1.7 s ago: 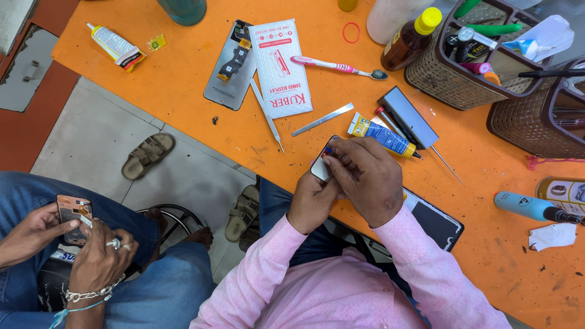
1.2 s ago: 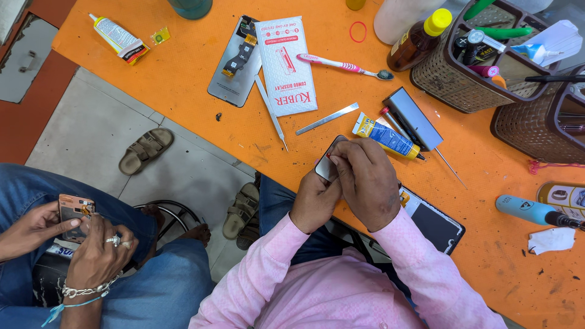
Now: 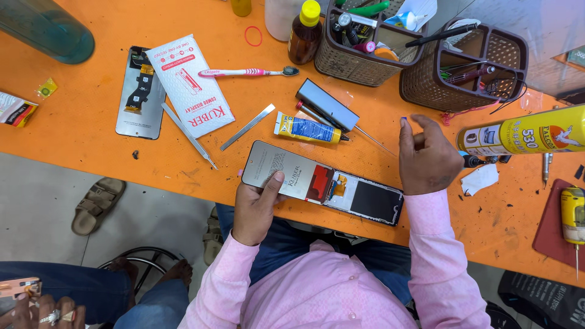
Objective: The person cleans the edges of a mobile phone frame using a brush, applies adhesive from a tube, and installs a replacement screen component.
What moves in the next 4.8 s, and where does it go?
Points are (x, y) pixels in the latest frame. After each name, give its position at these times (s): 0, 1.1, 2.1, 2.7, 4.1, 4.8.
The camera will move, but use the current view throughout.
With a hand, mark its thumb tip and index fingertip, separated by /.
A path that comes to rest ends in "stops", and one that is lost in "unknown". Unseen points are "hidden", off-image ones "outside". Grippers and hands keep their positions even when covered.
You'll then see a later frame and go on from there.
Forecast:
red protective film: (319, 183) (319, 183) (319, 183) (322, 178) (396, 136) (405, 132)
small blue and red sticker: (404, 122) (415, 144) (381, 102) stops
right hand: (408, 123)/(417, 114) (417, 147)/(447, 111) (405, 159)/(424, 125) (302, 207)/(307, 186) (408, 143)/(433, 125) (384, 154)/(404, 126)

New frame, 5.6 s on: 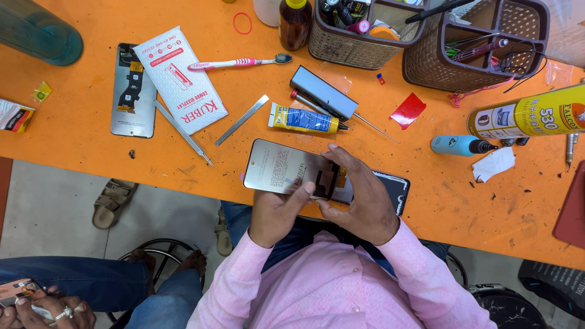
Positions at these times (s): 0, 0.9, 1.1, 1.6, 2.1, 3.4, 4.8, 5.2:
replacement phone screen: (291, 170) (287, 170) (286, 170) (288, 172) (291, 177) (288, 180) (314, 191) (350, 204)
left hand: (310, 186)/(307, 181) (321, 188)/(325, 191) (320, 187)/(324, 194) (321, 190)/(326, 195) (324, 193)/(326, 197) (322, 193)/(324, 196) (329, 201)/(329, 183) (329, 230)/(326, 183)
right hand: (320, 205)/(334, 145) (351, 191)/(352, 180) (345, 189)/(348, 180) (344, 188)/(344, 181) (344, 186)/(347, 182) (339, 189)/(345, 185) (321, 238)/(349, 170) (330, 226)/(357, 171)

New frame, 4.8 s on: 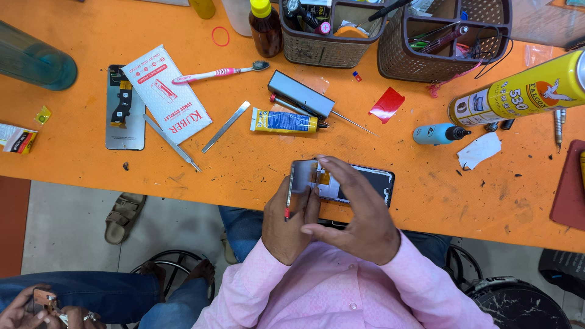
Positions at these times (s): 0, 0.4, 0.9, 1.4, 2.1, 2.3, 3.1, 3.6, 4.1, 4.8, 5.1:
replacement phone screen: (301, 186) (333, 194) (359, 202) (376, 201) stops
phone frame: (358, 185) (358, 185) (358, 185) (358, 185) (326, 176) (329, 176) (340, 176) stops
yellow and blue adhesive tube: (285, 122) (285, 122) (292, 123) (270, 137) (255, 160) (274, 169) (281, 175) stops
left hand: (316, 193)/(315, 177) (316, 221)/(309, 176) (278, 131)/(279, 107) (268, 144)/(256, 130) (267, 162)/(265, 146) (288, 168)/(283, 154) (297, 172)/(289, 163) (296, 172)/(288, 164) stops
right hand: (308, 229)/(327, 160) (316, 217)/(334, 160) (348, 225)/(369, 175) (368, 224)/(388, 177) (368, 224)/(389, 176) unknown

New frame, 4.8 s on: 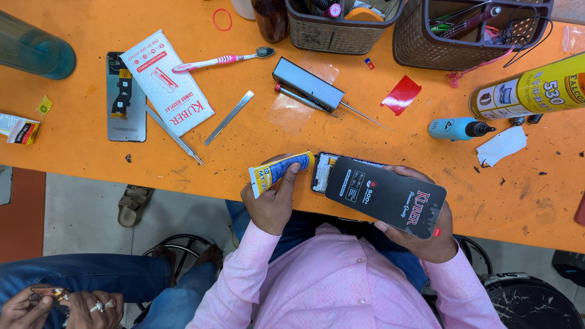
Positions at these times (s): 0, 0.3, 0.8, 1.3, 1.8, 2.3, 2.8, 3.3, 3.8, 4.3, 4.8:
yellow and blue adhesive tube: (281, 171) (281, 171) (279, 173) (277, 174) (278, 176) (277, 178) (276, 181) (276, 184) (275, 187) (273, 189) (273, 192)
left hand: (296, 167)/(289, 158) (296, 167)/(288, 158) (294, 169)/(287, 161) (293, 170)/(286, 162) (293, 172)/(286, 164) (293, 173)/(286, 165) (292, 176)/(285, 168) (291, 180)/(284, 172) (291, 182)/(284, 174) (290, 185)/(283, 176) (288, 187)/(282, 179)

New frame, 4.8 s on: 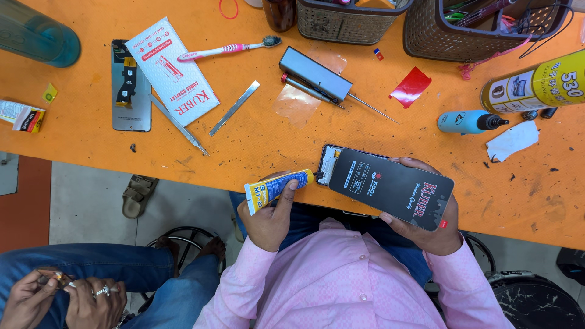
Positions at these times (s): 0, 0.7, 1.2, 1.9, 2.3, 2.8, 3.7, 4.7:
replacement phone screen: (391, 189) (391, 189) (392, 188) (392, 189) (391, 189) (391, 189) (389, 189) (373, 178)
phone frame: (349, 169) (349, 169) (350, 169) (350, 169) (350, 169) (349, 169) (353, 175) (371, 179)
yellow and blue adhesive tube: (278, 187) (276, 191) (276, 192) (277, 194) (274, 188) (263, 165) (262, 110) (262, 110)
left hand: (293, 183)/(287, 175) (291, 187)/(285, 179) (291, 189)/(285, 180) (291, 190)/(286, 183) (289, 184)/(284, 178) (273, 162)/(259, 145) (343, 204)/(343, 144) (347, 204)/(354, 141)

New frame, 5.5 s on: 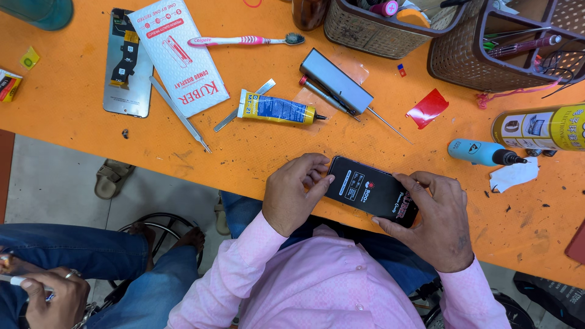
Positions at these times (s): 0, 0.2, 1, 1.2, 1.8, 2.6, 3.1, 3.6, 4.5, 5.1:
replacement phone screen: (372, 191) (372, 192) (370, 191) (370, 192) (369, 191) (368, 189) (369, 190) (370, 197) (379, 216) (408, 212)
phone frame: (371, 192) (371, 192) (369, 192) (369, 192) (369, 191) (368, 189) (369, 190) (371, 193) (379, 217) (408, 212)
left hand: (330, 179)/(324, 161) (330, 180)/(325, 163) (331, 181)/(325, 166) (330, 182)/(326, 167) (330, 181)/(330, 167) (325, 180)/(328, 165) (326, 182)/(331, 169) (341, 190)/(339, 167) (377, 232)/(373, 212) (356, 229)/(361, 210)
right hand: (380, 220)/(399, 176) (380, 220)/(398, 176) (379, 219)/(395, 175) (378, 220)/(395, 175) (377, 220)/(394, 174) (399, 213)/(408, 180) (396, 213)/(407, 180) (396, 216)/(416, 189) (403, 219)/(408, 208) (424, 213)/(415, 201)

